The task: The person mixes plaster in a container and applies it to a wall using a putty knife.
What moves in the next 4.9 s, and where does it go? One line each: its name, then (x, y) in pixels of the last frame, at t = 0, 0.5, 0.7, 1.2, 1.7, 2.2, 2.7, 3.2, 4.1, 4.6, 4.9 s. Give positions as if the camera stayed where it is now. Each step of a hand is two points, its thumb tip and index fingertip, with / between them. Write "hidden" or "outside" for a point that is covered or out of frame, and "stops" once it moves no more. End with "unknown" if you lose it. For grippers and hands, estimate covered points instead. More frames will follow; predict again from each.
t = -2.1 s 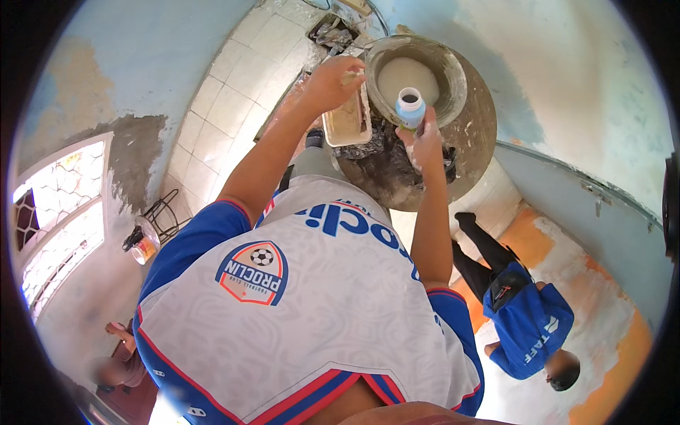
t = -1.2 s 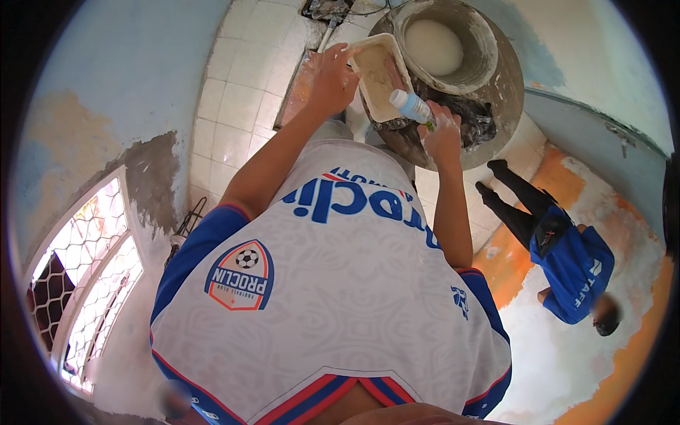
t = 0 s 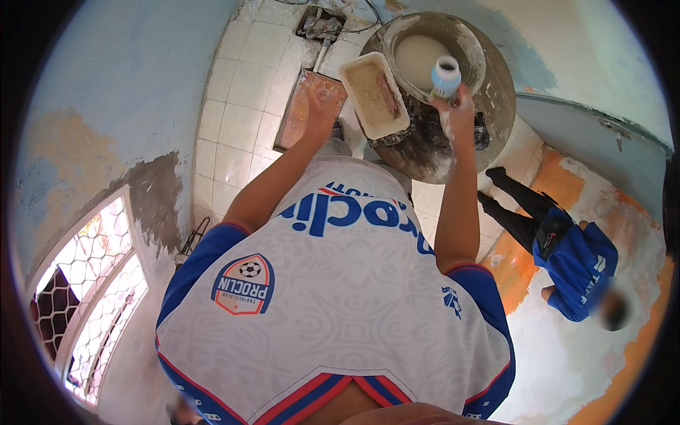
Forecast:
small light-blue and white plastic bottle: (445, 80) (426, 52) (414, 56) (416, 60) (416, 60) (416, 60) (416, 60) hidden hidden hidden hidden
rectangular yellowish plastic plaster tub: (374, 96) (374, 96) (374, 96) (374, 96) (365, 89) (363, 95) (251, 125) (175, 151) (122, 63) (112, 36) (99, 34)
red plaster-smeared putty knife: (388, 95) (388, 95) (388, 95) (388, 95) (381, 88) (379, 91) (261, 111) (176, 141) (99, 48) (95, 17) hidden
left hand: (335, 95)/(322, 81) (343, 95)/(345, 95) (345, 97)/(346, 97) (333, 102)/(336, 104) (331, 125)/(330, 124) (317, 128)/(317, 126) (213, 150)/(247, 109) (152, 204)/(154, 158) (96, 106)/(111, 70) (82, 67)/(104, 36) (71, 65)/(91, 34)
right hand: (432, 98)/(447, 80) (428, 70)/(439, 62) (427, 74)/(438, 69) (405, 126)/(418, 125) (379, 123)/(381, 129) (392, 114)/(390, 118) (311, 135)/(306, 132) (155, 169)/(164, 149) (95, 55)/(91, 48) unknown

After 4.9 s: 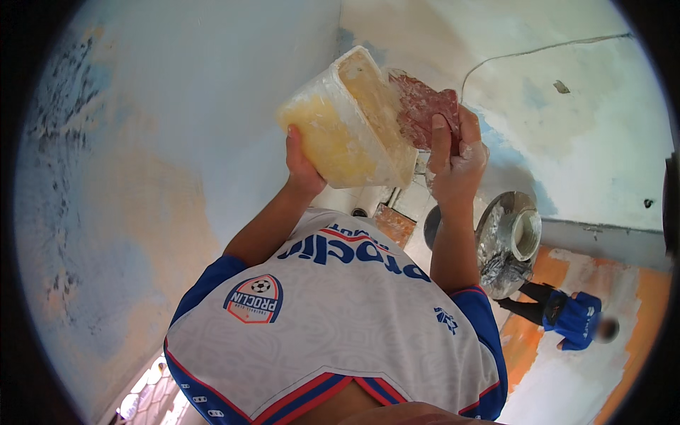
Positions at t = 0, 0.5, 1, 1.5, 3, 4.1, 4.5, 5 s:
rectangular yellowish plastic plaster tub: (351, 121) (348, 129) (341, 141) (342, 149) (428, 151) (413, 98) (392, 91) (370, 74)
red plaster-smeared putty knife: (424, 110) (415, 117) (398, 136) (397, 155) (488, 165) (470, 76) (439, 58) (403, 59)
left hand: (285, 124)/(330, 102) (277, 127)/(322, 107) (267, 141)/(318, 118) (262, 150)/(316, 124) (397, 153)/(425, 131) (370, 70)/(405, 60) (345, 57)/(383, 53) (319, 51)/(365, 39)
right hand: (438, 118)/(443, 105) (431, 128)/(437, 113) (407, 151)/(414, 132) (409, 162)/(412, 140) (497, 169)/(496, 158) (473, 78)/(474, 65) (446, 67)/(447, 57) (414, 70)/(420, 71)

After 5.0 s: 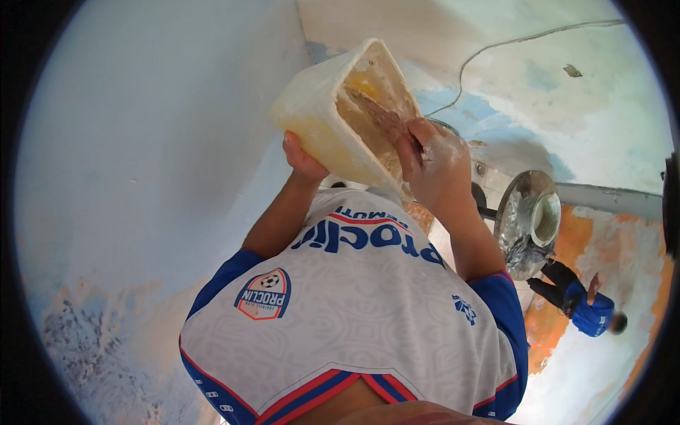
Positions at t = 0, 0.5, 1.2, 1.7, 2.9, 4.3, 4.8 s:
rectangular yellowish plastic plaster tub: (348, 117) (322, 116) (343, 113) (354, 117) (342, 120) (376, 91) (420, 108)
red plaster-smeared putty knife: (381, 118) (388, 109) (338, 123) (347, 119) (343, 119) (433, 97) (506, 154)
left hand: (276, 134)/(329, 85) (273, 101)/(325, 68) (277, 98)/(325, 71) (285, 97)/(337, 70) (275, 110)/(321, 84) (325, 76)/(364, 63) (373, 98)/(397, 83)
right hand: (398, 132)/(406, 129) (402, 127)/(417, 133) (349, 128)/(351, 118) (354, 125)/(358, 117) (351, 119)/(354, 116) (444, 108)/(459, 107) (517, 178)/(521, 176)

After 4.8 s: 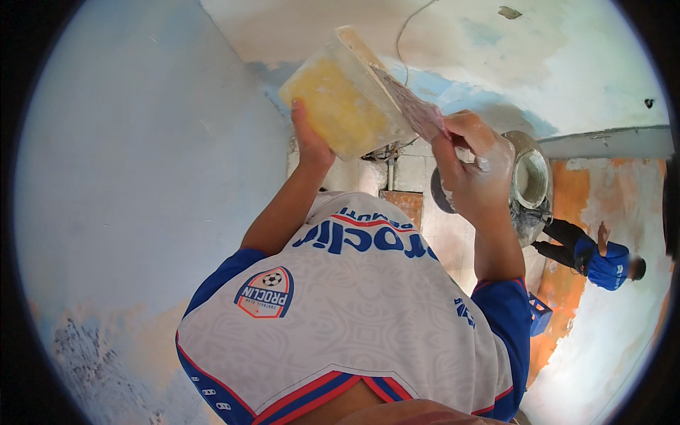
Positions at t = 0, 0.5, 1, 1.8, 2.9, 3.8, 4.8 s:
rectangular yellowish plastic plaster tub: (345, 96) (391, 126) (398, 141) (437, 173) (404, 187) (415, 178) (396, 174)
red plaster-smeared putty knife: (413, 107) (493, 153) (496, 200) (516, 159) (516, 207) (451, 240) (440, 230)
left hand: (295, 99)/(321, 79) (331, 123)/(371, 100) (347, 139)/(383, 115) (398, 156)/(423, 144) (390, 171)/(430, 160) (400, 167)/(422, 156) (326, 155)/(377, 123)
right hand: (436, 129)/(438, 124) (510, 185)/(529, 191) (511, 226)/(530, 228) (526, 179)/(539, 190) (529, 226)/(544, 231) (464, 243)/(473, 245) (447, 233)/(462, 237)

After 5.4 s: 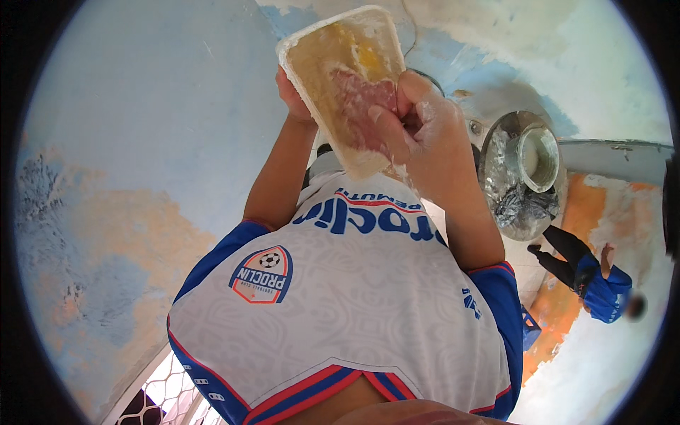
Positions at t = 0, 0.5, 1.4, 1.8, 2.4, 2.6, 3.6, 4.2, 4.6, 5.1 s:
rectangular yellowish plastic plaster tub: (345, 87) (350, 88) (327, 27) (309, 20) (293, 28) (289, 25) (288, 22) (295, 34) (288, 34) (280, 33)
red plaster-smeared putty knife: (364, 104) (413, 52) outside outside (305, 14) (310, 7) outside (279, 10) (267, 12) (251, 17)
left hand: (277, 61)/(323, 35) (280, 69)/(328, 41) (273, 15)/(312, 6) (262, 8)/(294, 1) (247, 17)/(282, 7) (239, 16)/(277, 2) (241, 13)/outside (245, 23)/(284, 4) (238, 26)/(276, 5) (227, 28)/(266, 6)
right hand: (369, 114)/(390, 119) (433, 60)/(453, 61) outside outside (319, 12)/(327, 12) (323, 11)/(330, 12) outside (279, 11)/(282, 6) (272, 18)/(272, 7) (264, 17)/(268, 9)

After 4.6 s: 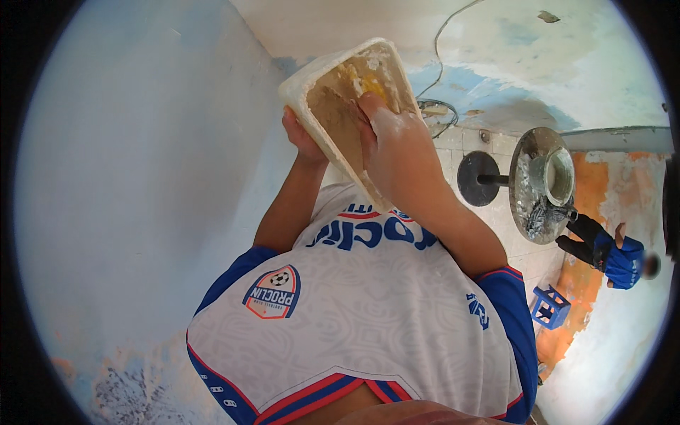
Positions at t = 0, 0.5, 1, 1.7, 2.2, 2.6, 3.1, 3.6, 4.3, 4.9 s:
rectangular yellowish plastic plaster tub: (350, 117) (344, 119) (345, 117) (346, 115) (342, 112) (345, 110) (352, 109) (387, 105) (445, 107) (454, 120)
red plaster-smeared putty knife: (356, 115) (340, 125) (333, 124) (346, 112) (339, 119) (331, 122) (352, 116) (408, 118) (484, 95) (490, 137)
right hand: (366, 125)/(362, 108) (361, 128)/(364, 116) (352, 132)/(361, 129) (355, 124)/(362, 120) (353, 132)/(361, 129) (344, 130)/(352, 129) (366, 127)/(371, 122) (426, 130)/(426, 117) (497, 116)/(497, 107) (504, 143)/(498, 133)

